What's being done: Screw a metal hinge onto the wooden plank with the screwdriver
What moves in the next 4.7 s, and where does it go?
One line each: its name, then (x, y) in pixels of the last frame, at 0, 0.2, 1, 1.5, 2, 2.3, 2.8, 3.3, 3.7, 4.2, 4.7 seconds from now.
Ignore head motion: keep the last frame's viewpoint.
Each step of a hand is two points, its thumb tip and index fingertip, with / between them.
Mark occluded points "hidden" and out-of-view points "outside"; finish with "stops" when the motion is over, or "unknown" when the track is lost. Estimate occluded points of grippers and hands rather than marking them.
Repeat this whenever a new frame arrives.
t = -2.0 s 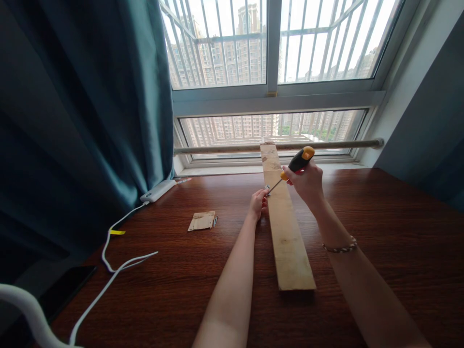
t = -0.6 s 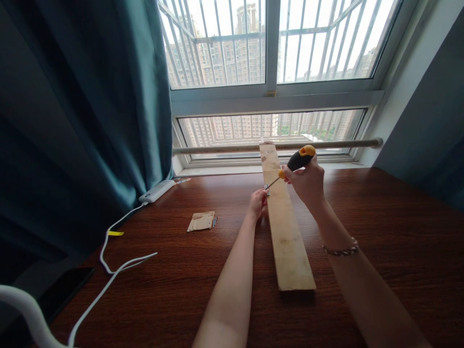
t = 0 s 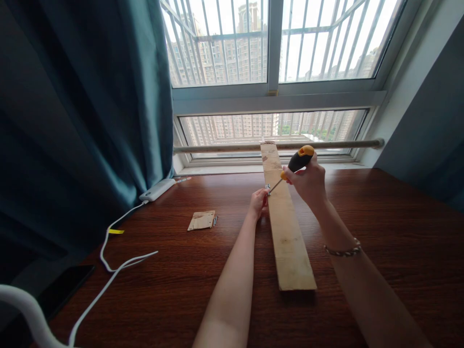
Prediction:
black and yellow screwdriver: (291, 168) (291, 168) (289, 168) (312, 182) (303, 205) (302, 207) (302, 206) (302, 201) stops
right hand: (286, 167)/(298, 157) (285, 167)/(298, 157) (281, 170)/(293, 162) (305, 171)/(311, 175) (298, 198)/(304, 196) (297, 201)/(303, 198) (294, 199)/(303, 197) (269, 196)/(272, 195) (269, 193)/(270, 193) (269, 192)/(270, 193) (272, 183)/(274, 184)

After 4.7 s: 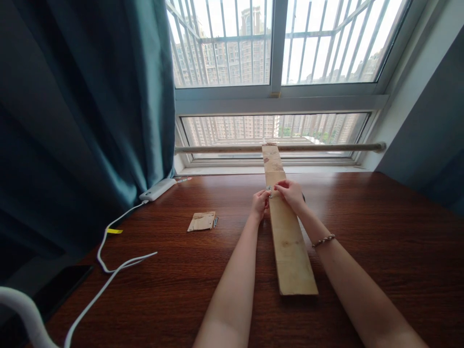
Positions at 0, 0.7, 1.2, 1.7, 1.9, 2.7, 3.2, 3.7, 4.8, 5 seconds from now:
small metal hinge: (269, 190) (268, 190) (269, 191) (269, 191) (269, 191) (264, 189) (241, 181) (201, 219) stops
small dark screw: hidden hidden hidden hidden hidden (273, 183) (265, 181) (219, 224) stops
left hand: (271, 191)/(270, 196) (271, 190)/(269, 196) (271, 191)/(268, 196) (272, 191)/(269, 196) (272, 191)/(270, 196) (267, 189)/(262, 194) (242, 178)/(239, 183) (200, 218)/(199, 221) stops
right hand: (274, 185)/(275, 186) (269, 189)/(271, 188) (270, 188)/(271, 186) (270, 183)/(273, 182) (272, 181)/(275, 180) (273, 179)/(274, 180) (265, 179)/(266, 179) (217, 222)/(221, 221) (219, 222)/(216, 223) (219, 222)/(215, 222)

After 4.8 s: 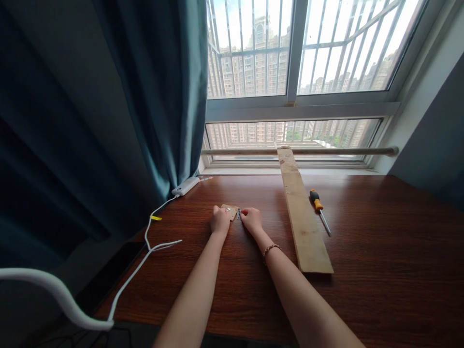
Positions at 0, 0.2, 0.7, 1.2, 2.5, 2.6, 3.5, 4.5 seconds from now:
left hand: (226, 210)/(227, 213) (227, 210)/(226, 214) (228, 210)/(224, 209) (225, 210)/(223, 207) (239, 215)/(238, 206) (239, 216)/(238, 206) (236, 212)/(235, 205) (234, 207)/(231, 200)
right hand: (242, 214)/(239, 214) (242, 213)/(238, 213) (242, 213)/(239, 212) (242, 213)/(240, 213) (243, 214)/(237, 213) (243, 213)/(238, 213) (244, 212)/(238, 213) (251, 221)/(242, 217)

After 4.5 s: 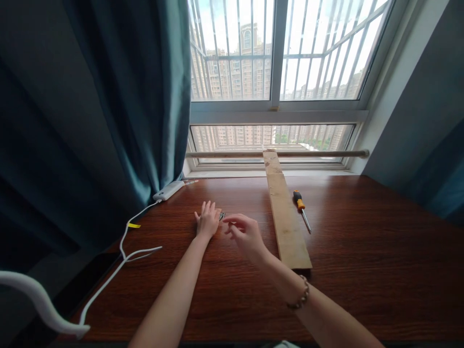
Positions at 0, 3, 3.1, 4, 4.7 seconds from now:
black and yellow screwdriver: (301, 206) (301, 206) (301, 206) (304, 204) (267, 226)
long wooden plank: (283, 208) hidden (189, 192) stops
right hand: (234, 224)/(224, 221) (280, 226)/(280, 224) (281, 223)/(282, 229) (310, 214)/(308, 220) (301, 213)/(296, 218)

